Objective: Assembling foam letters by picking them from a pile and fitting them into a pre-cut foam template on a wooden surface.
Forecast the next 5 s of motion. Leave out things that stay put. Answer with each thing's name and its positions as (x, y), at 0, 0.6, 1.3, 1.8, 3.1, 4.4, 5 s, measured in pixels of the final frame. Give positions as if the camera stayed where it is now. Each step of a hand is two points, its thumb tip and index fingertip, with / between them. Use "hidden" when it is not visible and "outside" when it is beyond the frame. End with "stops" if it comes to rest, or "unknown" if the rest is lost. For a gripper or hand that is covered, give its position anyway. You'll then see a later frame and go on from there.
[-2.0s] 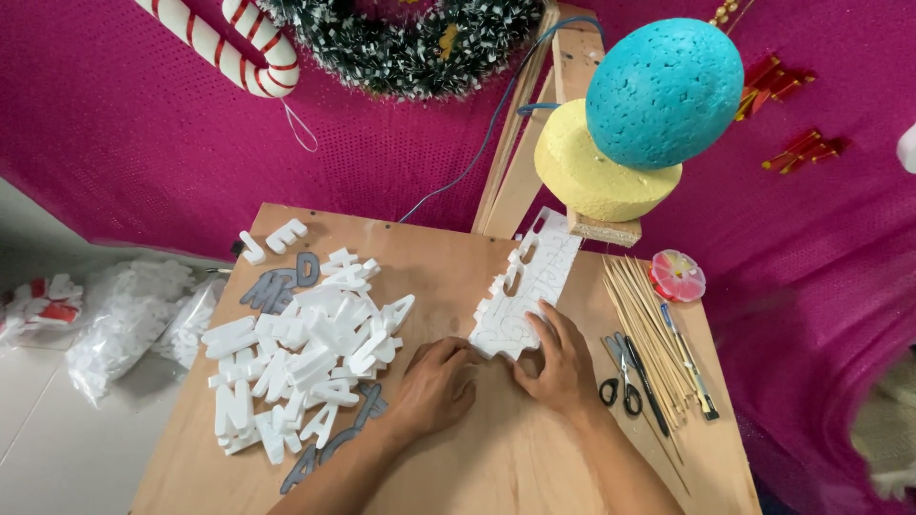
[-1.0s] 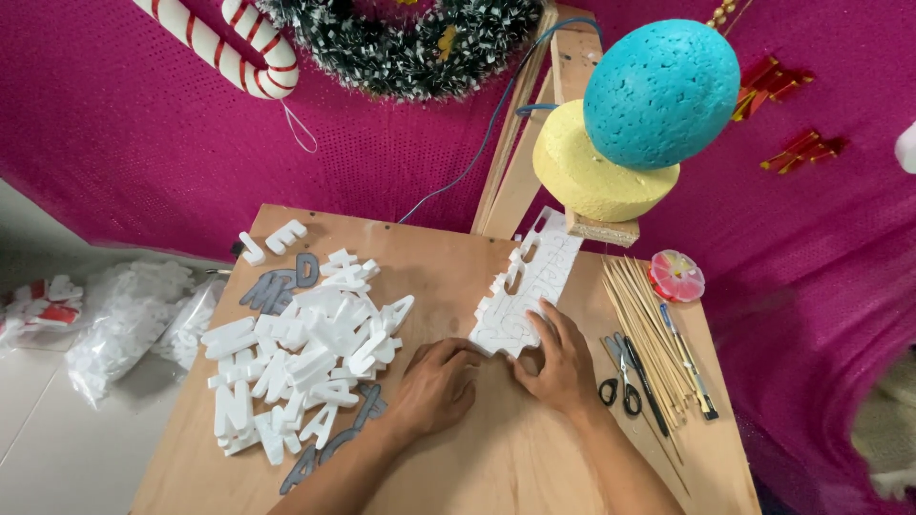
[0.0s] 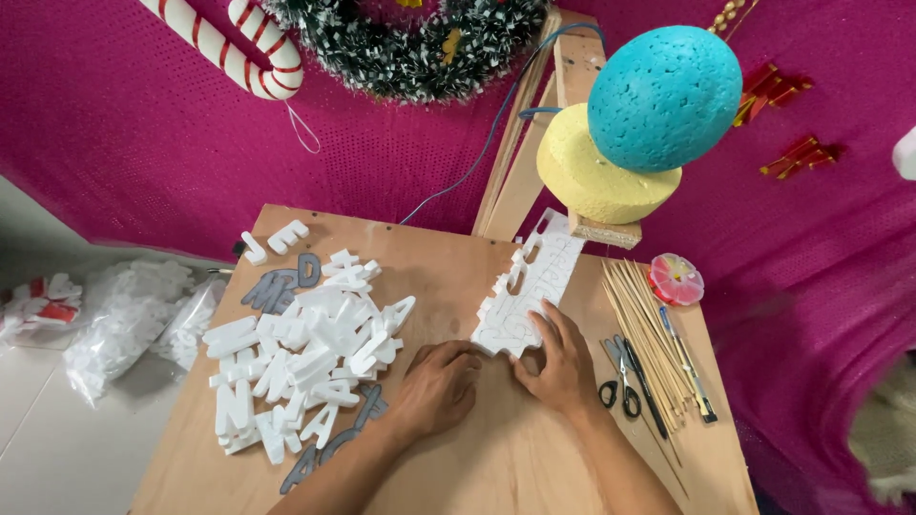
left hand: (465, 386)/(476, 367) (465, 388)/(476, 369) (466, 377)/(473, 366) (466, 383)/(474, 371) (463, 391)/(471, 384) stops

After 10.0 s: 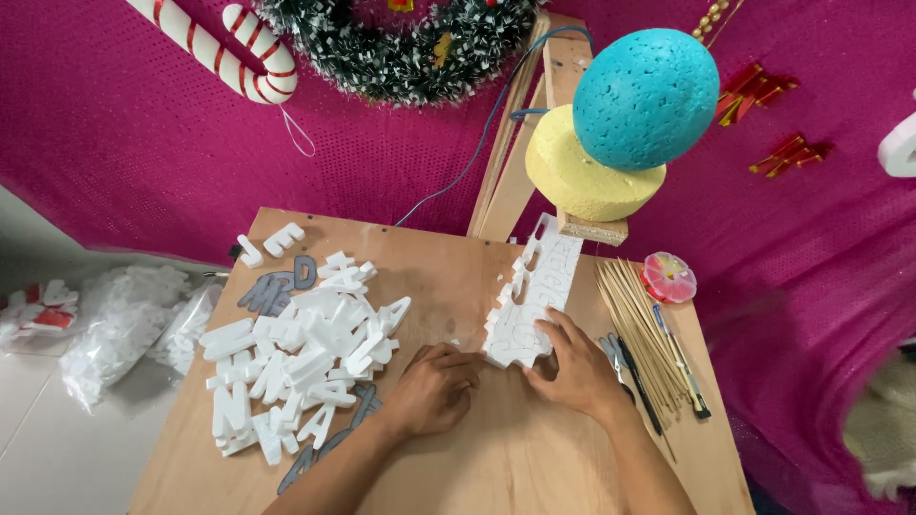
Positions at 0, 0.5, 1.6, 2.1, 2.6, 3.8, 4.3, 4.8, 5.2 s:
white foam template sheet: (534, 293) (534, 295) (534, 296) (534, 298) (534, 299) (534, 300) (538, 305) (548, 314) (557, 337)
left hand: (461, 394)/(471, 390) (459, 394)/(471, 388) (460, 393)/(480, 384) (459, 393)/(472, 387) (458, 391)/(472, 386) (458, 392)/(474, 385) (459, 397)/(475, 390) (473, 403)/(481, 377) (518, 414)/(513, 385)
right hand: (526, 370)/(537, 323) (525, 372)/(536, 325) (524, 375)/(535, 327) (523, 376)/(534, 328) (524, 377)/(533, 329) (524, 380)/(534, 332) (526, 382)/(537, 334) (548, 394)/(552, 344) (554, 421)/(559, 369)

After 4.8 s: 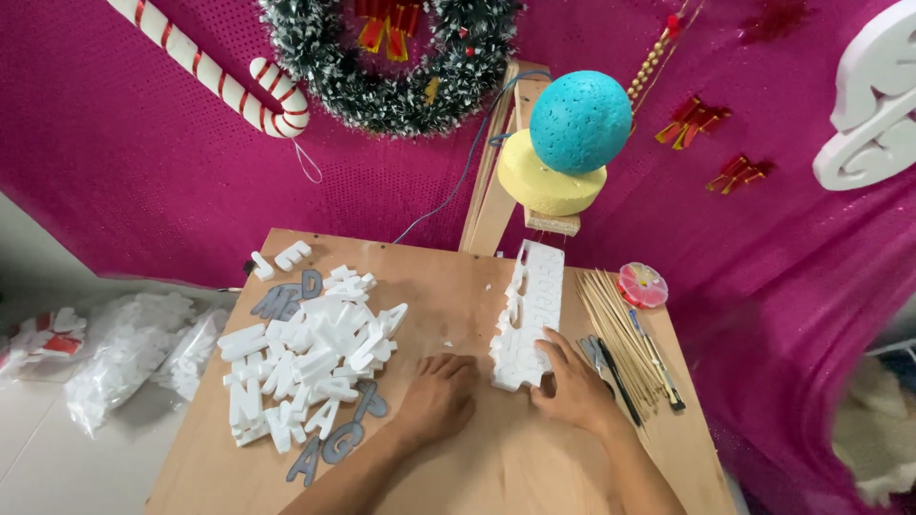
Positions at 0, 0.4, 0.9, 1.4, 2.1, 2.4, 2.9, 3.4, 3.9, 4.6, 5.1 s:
white foam template sheet: (531, 316) (540, 337) (547, 341) (550, 338) (545, 341) (551, 336) (561, 334) (563, 334) stops
left hand: (464, 399)/(472, 375) (505, 405)/(501, 380) (508, 397)/(492, 380) (507, 400)/(494, 368) (513, 391)/(503, 369) (502, 393)/(499, 370) (503, 396)/(502, 371) (503, 395)/(503, 369) (500, 400)/(500, 372) (498, 399)/(501, 380) (505, 394)/(504, 375)
right hand: (534, 389)/(536, 344) (540, 414)/(542, 365) (531, 414)/(546, 378) (521, 409)/(537, 366) (514, 408)/(534, 361) (514, 413)/(555, 350) (550, 381)/(560, 356) (550, 385)/(561, 360) stops

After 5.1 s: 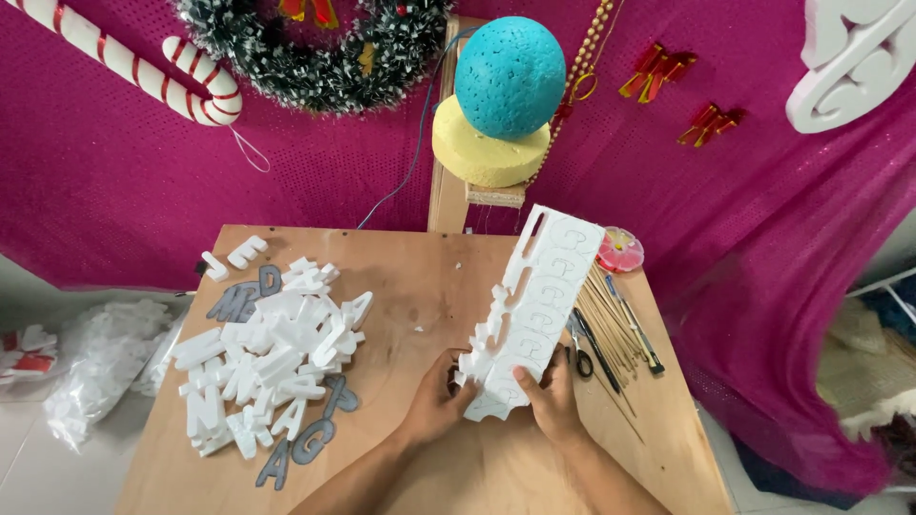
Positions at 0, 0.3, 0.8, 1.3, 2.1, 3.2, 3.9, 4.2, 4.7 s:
white foam template sheet: (537, 310) (540, 311) (535, 315) (529, 317) (500, 316) (509, 317) (512, 305) stops
white foam letter J: hidden hidden (475, 374) (448, 378) (423, 382) (423, 382) (422, 374) (421, 357) (422, 353)
jagged white foam scrap: hidden hidden hidden hidden (484, 358) (589, 321) stops
left hand: (475, 377)/(474, 358) (475, 378)/(475, 363) (475, 397)/(470, 368) (445, 404)/(441, 374) (493, 458)/(513, 422) (483, 430)/(496, 398) (423, 393)/(435, 362) (428, 377)/(424, 339) (424, 374)/(423, 352)
right hand: (518, 369)/(530, 340) (519, 370)/(532, 333) (533, 366)/(536, 328) (537, 347)/(565, 316) (499, 370)/(477, 360) (605, 339)/(586, 323) (502, 388)/(499, 344) stops

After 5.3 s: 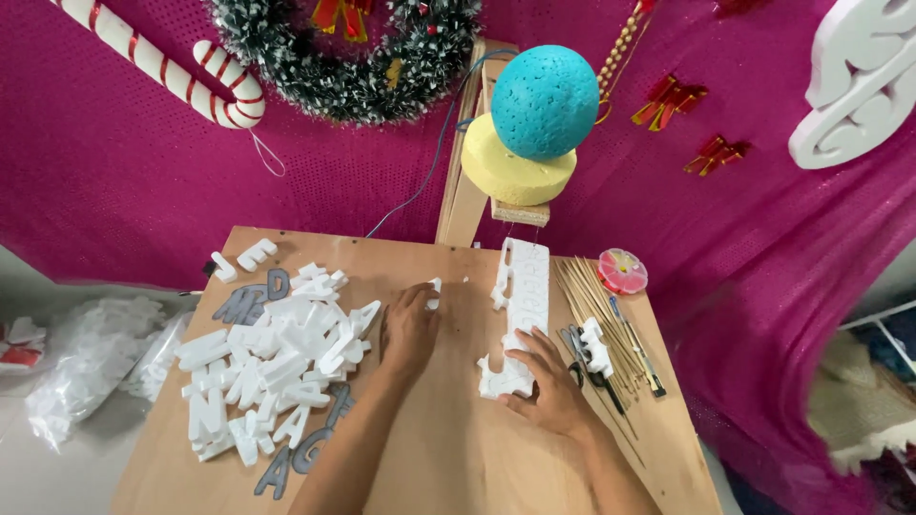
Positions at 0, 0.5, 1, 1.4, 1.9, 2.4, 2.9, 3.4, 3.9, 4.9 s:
white foam template sheet: (524, 318) (519, 315) (527, 296) stops
white foam letter J: (434, 295) (445, 298) (454, 303) (456, 304) (457, 305) (458, 307) stops
left hand: (430, 314)/(437, 299) (439, 306)/(442, 297) (444, 304)/(446, 298) (449, 307)/(449, 302) (448, 309)/(449, 301) (450, 309)/(450, 302) (448, 313)/(451, 302) (448, 306)/(451, 297) stops
right hand: (502, 398)/(506, 356) (522, 335)/(519, 324) (471, 299)/(466, 293) (469, 305)/(461, 300) (470, 307)/(460, 302) (472, 307)/(462, 303) (474, 307)/(463, 305) (474, 307)/(464, 305) stops

